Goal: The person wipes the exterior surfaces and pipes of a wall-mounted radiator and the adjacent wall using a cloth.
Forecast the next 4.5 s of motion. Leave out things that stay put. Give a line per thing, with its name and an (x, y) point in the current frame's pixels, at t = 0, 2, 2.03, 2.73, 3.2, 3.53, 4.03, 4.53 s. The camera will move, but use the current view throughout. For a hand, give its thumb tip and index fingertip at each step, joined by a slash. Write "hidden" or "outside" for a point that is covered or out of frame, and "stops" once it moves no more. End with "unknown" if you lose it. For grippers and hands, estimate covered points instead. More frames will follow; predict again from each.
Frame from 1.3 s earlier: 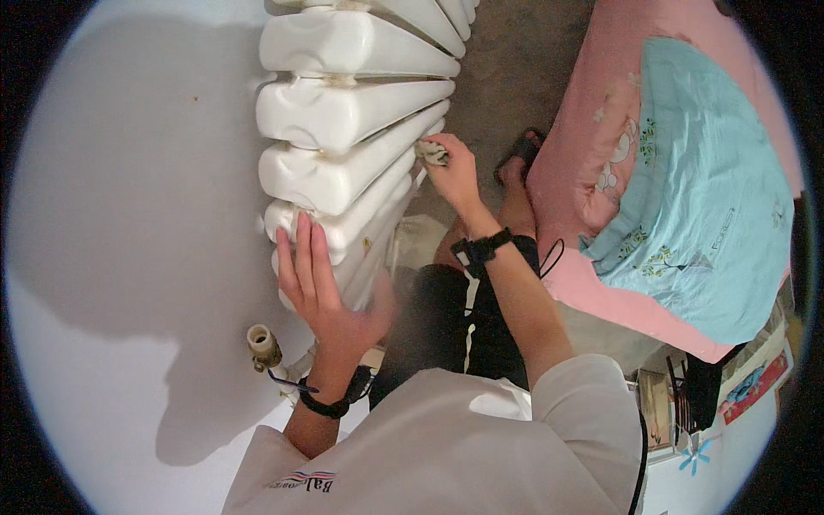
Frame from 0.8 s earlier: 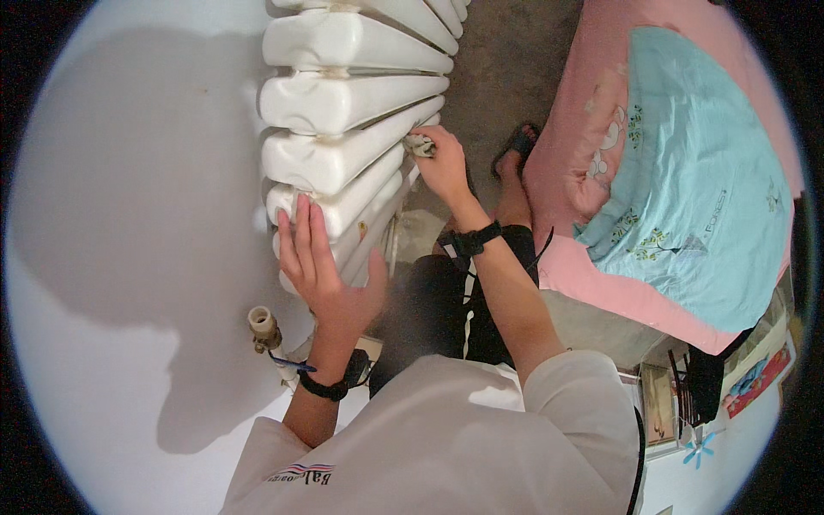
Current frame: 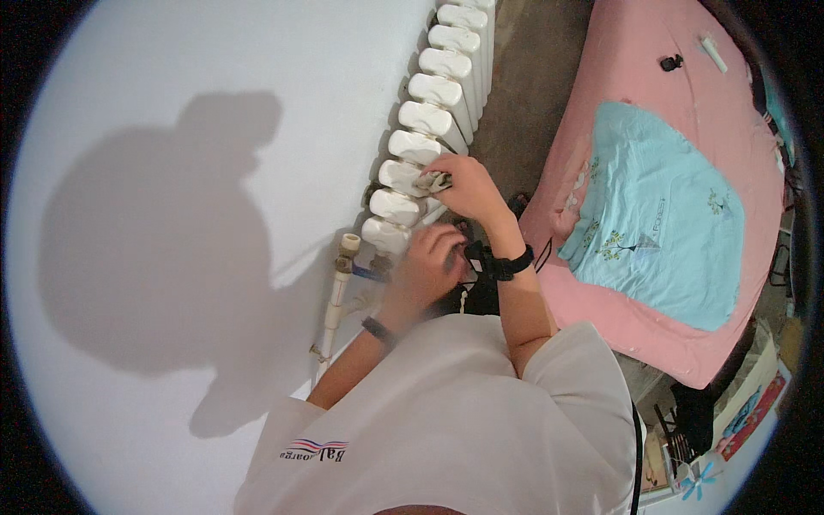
crumpled beige cleaning cloth: (433, 182) (418, 184) (421, 185) (396, 157) (427, 159) (409, 184) (456, 195) (432, 201)
left hand: (453, 254)/(455, 234) (448, 258)/(430, 235) (447, 259)/(430, 235) (437, 252)/(427, 230) (446, 254)/(426, 218) (443, 242)/(411, 209) (429, 226)/(407, 194) (424, 221)/(400, 195)
right hand: (440, 185)/(427, 172) (420, 181)/(403, 182) (426, 180)/(407, 182) (411, 150)/(389, 145) (437, 170)/(420, 170) (416, 181)/(400, 180) (461, 210)/(444, 191) (435, 209)/(430, 184)

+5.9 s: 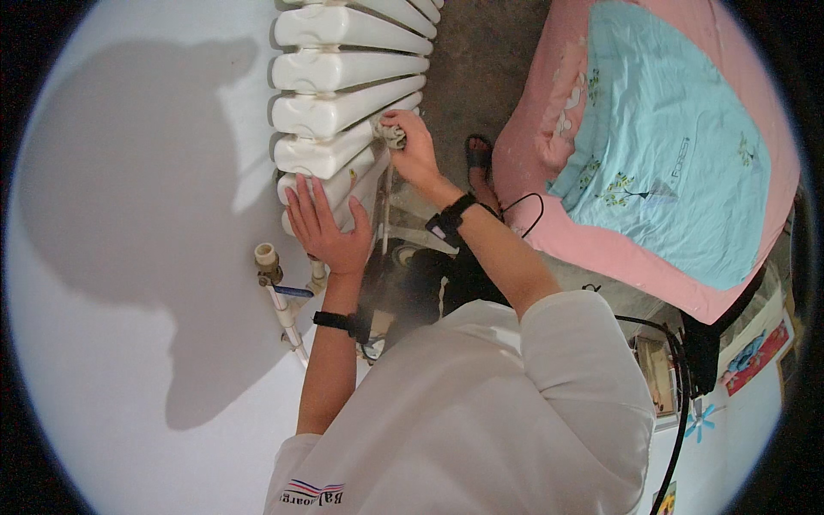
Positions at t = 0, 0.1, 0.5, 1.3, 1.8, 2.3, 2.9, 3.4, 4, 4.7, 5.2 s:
crumpled beige cleaning cloth: (390, 133) (395, 126) (389, 131) (409, 117) (406, 125) (420, 106) (425, 110) (423, 107) (412, 117) (408, 119) (402, 127)
right hand: (388, 149)/(382, 127) (394, 139)/(390, 119) (391, 136)/(390, 119) (410, 128)/(404, 113) (405, 130)/(400, 115) (418, 110)/(417, 98) (421, 116)/(424, 105) (418, 114)/(421, 103) (411, 125)/(412, 109) (408, 129)/(406, 111) (403, 138)/(397, 113)

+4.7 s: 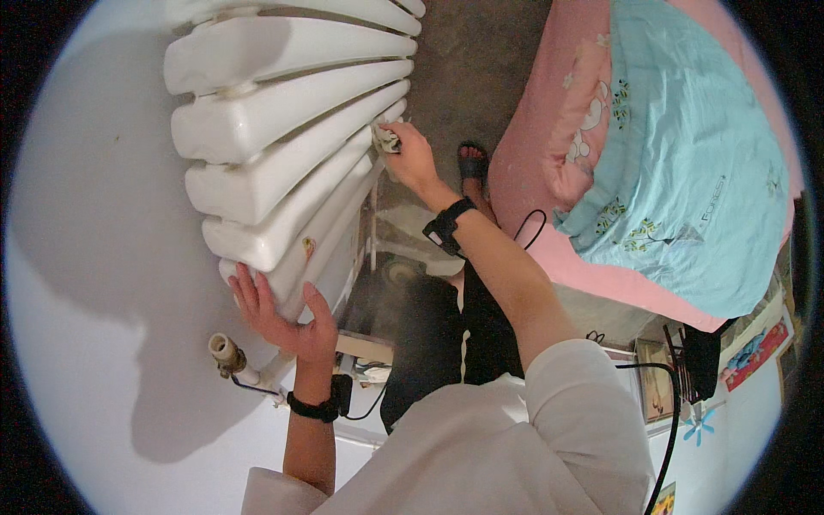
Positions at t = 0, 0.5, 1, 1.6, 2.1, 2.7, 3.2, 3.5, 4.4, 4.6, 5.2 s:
crumpled beige cleaning cloth: (386, 138) (378, 152) (363, 172) (308, 248) (319, 242) (346, 195) (333, 213) (374, 161) (388, 138) (403, 128) (406, 125)
right hand: (387, 150)/(384, 128) (381, 165)/(371, 135) (367, 186)/(357, 152) (313, 266)/(293, 239) (316, 257)/(304, 242) (342, 208)/(340, 184) (328, 226)/(325, 203) (365, 170)/(372, 148) (384, 144)/(388, 131) (396, 133)/(401, 121) (405, 133)/(407, 117)

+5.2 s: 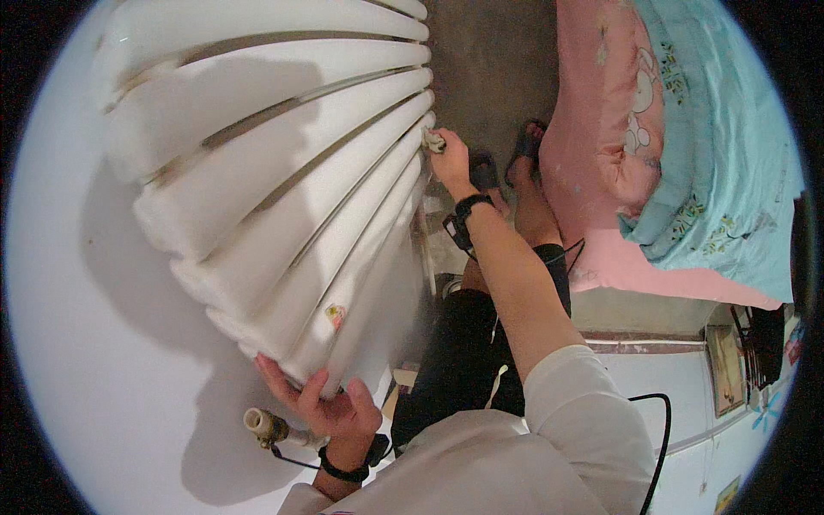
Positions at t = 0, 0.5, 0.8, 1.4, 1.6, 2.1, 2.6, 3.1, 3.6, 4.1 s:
crumpled beige cleaning cloth: (434, 142) (436, 142) (430, 154) (431, 145) (424, 157) (424, 155) (399, 204) (412, 176) (370, 225) (392, 194)
left hand: (350, 380)/(320, 369) (343, 390)/(319, 380) (346, 387)/(323, 379) (347, 389)/(324, 380) (349, 384)/(325, 379) (352, 376)/(329, 368) (361, 371)/(338, 368) (363, 363)/(340, 358) (367, 339)/(349, 335) (377, 331)/(359, 326)
right hand: (435, 151)/(432, 133) (442, 152)/(432, 137) (438, 163)/(424, 146) (435, 155)/(428, 138) (430, 166)/(420, 147) (429, 167)/(419, 149) (405, 213)/(395, 194) (416, 185)/(405, 168) (383, 232)/(368, 209) (395, 209)/(385, 183)

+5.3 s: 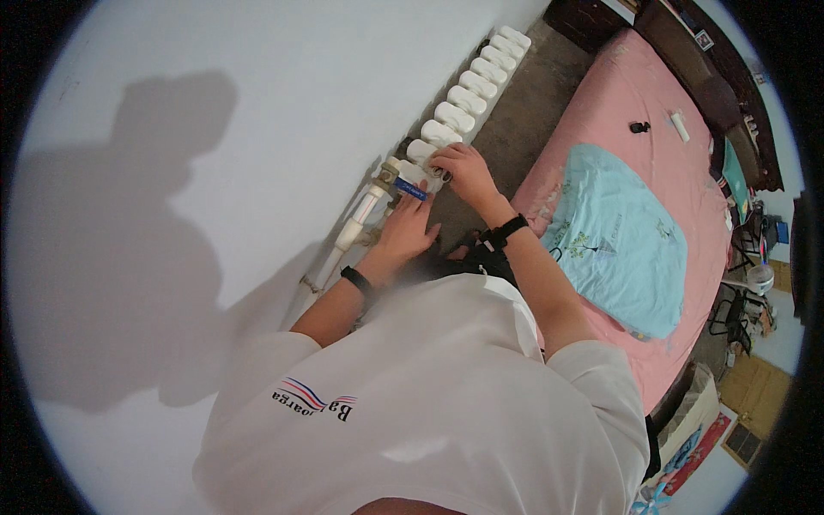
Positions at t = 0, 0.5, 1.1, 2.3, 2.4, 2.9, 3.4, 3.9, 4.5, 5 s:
crumpled beige cleaning cloth: (439, 171) (418, 151) (437, 164) (410, 153) (407, 153) (438, 194) (444, 182) (437, 184) (432, 191) (434, 196)
left hand: (436, 227)/(428, 194) (439, 229)/(431, 200) (439, 230)/(431, 202) (436, 231)/(431, 209) (436, 231)/(430, 210) (434, 235)/(424, 215) (437, 200)/(424, 167) (430, 172)/(422, 150) (423, 169)/(420, 153) (424, 173)/(415, 156)
right hand: (449, 172)/(435, 165) (429, 155)/(415, 149) (448, 170)/(434, 166) (422, 157)/(410, 151) (420, 157)/(408, 150) (441, 198)/(431, 187) (446, 200)/(450, 177) (435, 197)/(439, 175) (427, 201)/(435, 182) (429, 206)/(435, 190)

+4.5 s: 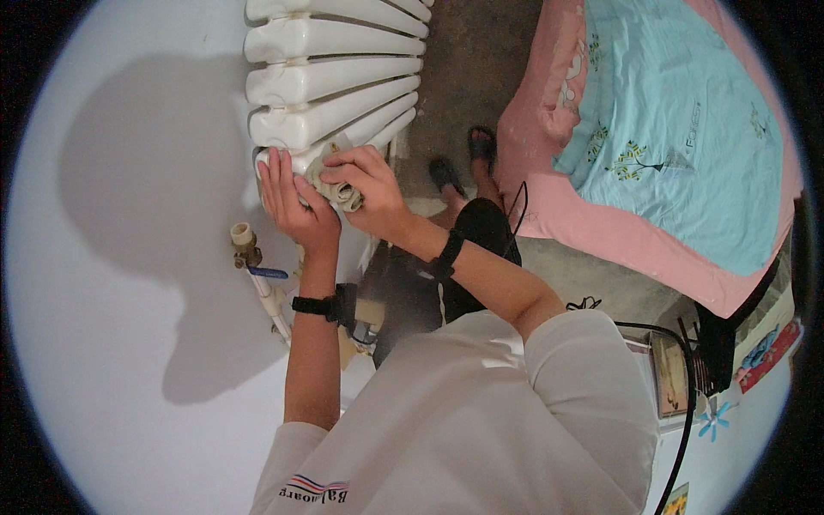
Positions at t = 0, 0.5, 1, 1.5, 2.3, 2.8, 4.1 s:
crumpled beige cleaning cloth: (336, 184) (369, 152) (354, 166) (386, 131) (400, 120) (398, 123) (418, 111)
left hand: (302, 172)/(288, 148) (305, 178)/(286, 154) (308, 177)/(284, 154) (306, 180)/(283, 156) (298, 194)/(276, 170) (296, 199)/(271, 176) (292, 213)/(260, 194)
right hand: (341, 196)/(330, 176) (370, 166)/(364, 147) (358, 179)/(349, 158) (387, 141)/(386, 125) (398, 127)/(399, 113) (398, 128)/(401, 113) (413, 116)/(419, 108)

